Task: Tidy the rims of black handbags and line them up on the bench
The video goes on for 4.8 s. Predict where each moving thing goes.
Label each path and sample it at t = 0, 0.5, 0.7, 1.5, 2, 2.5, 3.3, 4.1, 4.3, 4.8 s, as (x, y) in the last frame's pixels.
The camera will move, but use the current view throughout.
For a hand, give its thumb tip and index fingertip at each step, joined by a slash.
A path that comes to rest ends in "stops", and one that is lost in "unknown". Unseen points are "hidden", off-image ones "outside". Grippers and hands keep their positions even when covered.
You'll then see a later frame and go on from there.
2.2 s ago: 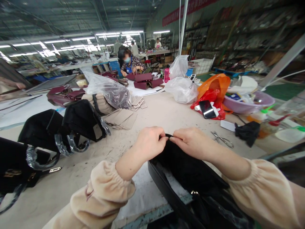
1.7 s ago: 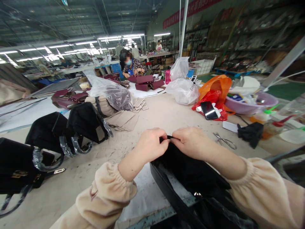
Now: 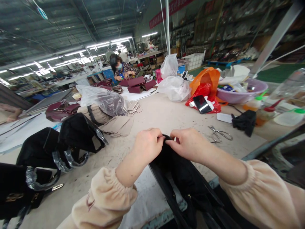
black handbag: (183, 181) (184, 180) (186, 183) (174, 190) (174, 186) (176, 185) (174, 183) stops
left hand: (162, 137)/(160, 140) (160, 136)/(159, 138) (160, 146)/(157, 132) (163, 143)/(161, 141) (165, 143)/(165, 147) (162, 139)/(162, 140) (162, 139)/(163, 143) (161, 138)/(162, 141) stops
right hand: (169, 141)/(173, 144) (167, 135)/(170, 139) (169, 135)/(170, 137) (178, 139)/(179, 142) (180, 138)/(181, 143) (179, 139)/(181, 143) (171, 137)/(173, 138) (170, 136)/(174, 139) (170, 135)/(174, 139) (172, 139)/(171, 136)

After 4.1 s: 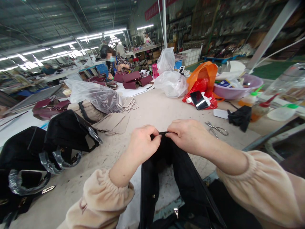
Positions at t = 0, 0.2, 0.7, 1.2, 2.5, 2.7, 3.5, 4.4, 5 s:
left hand: (158, 136)/(159, 139) (158, 135)/(158, 138) (158, 135)/(158, 138) (158, 135)/(159, 137) (158, 134)/(159, 135) (157, 134)/(160, 136) (152, 137)/(153, 137) (141, 129)/(145, 132) (149, 135)/(145, 139)
right hand: (168, 134)/(172, 136) (167, 133)/(171, 136) (170, 136)/(168, 134) (164, 133)/(167, 136) (164, 133)/(168, 135) (164, 132)/(167, 136) (162, 132)/(166, 136) (157, 133)/(163, 137) (160, 133)/(166, 134)

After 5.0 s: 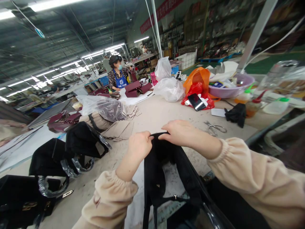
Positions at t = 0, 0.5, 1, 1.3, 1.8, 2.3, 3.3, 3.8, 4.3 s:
black handbag: (172, 175) (171, 174) (174, 177) (176, 181) (178, 182) (177, 182) (150, 188) (162, 183) (172, 180)
left hand: (152, 137)/(149, 141) (152, 137)/(149, 139) (158, 151)/(145, 159) (151, 162)/(145, 163) (157, 144)/(149, 142) (160, 142)/(150, 147) (134, 201)/(134, 218) unknown
right hand: (161, 134)/(166, 135) (167, 139)/(173, 135) unknown

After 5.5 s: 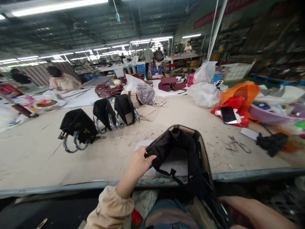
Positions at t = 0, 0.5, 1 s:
black handbag: (183, 162) (171, 141) (182, 153)
left hand: (151, 156)/(147, 155) (165, 158)/(162, 147) (163, 155)/(164, 143)

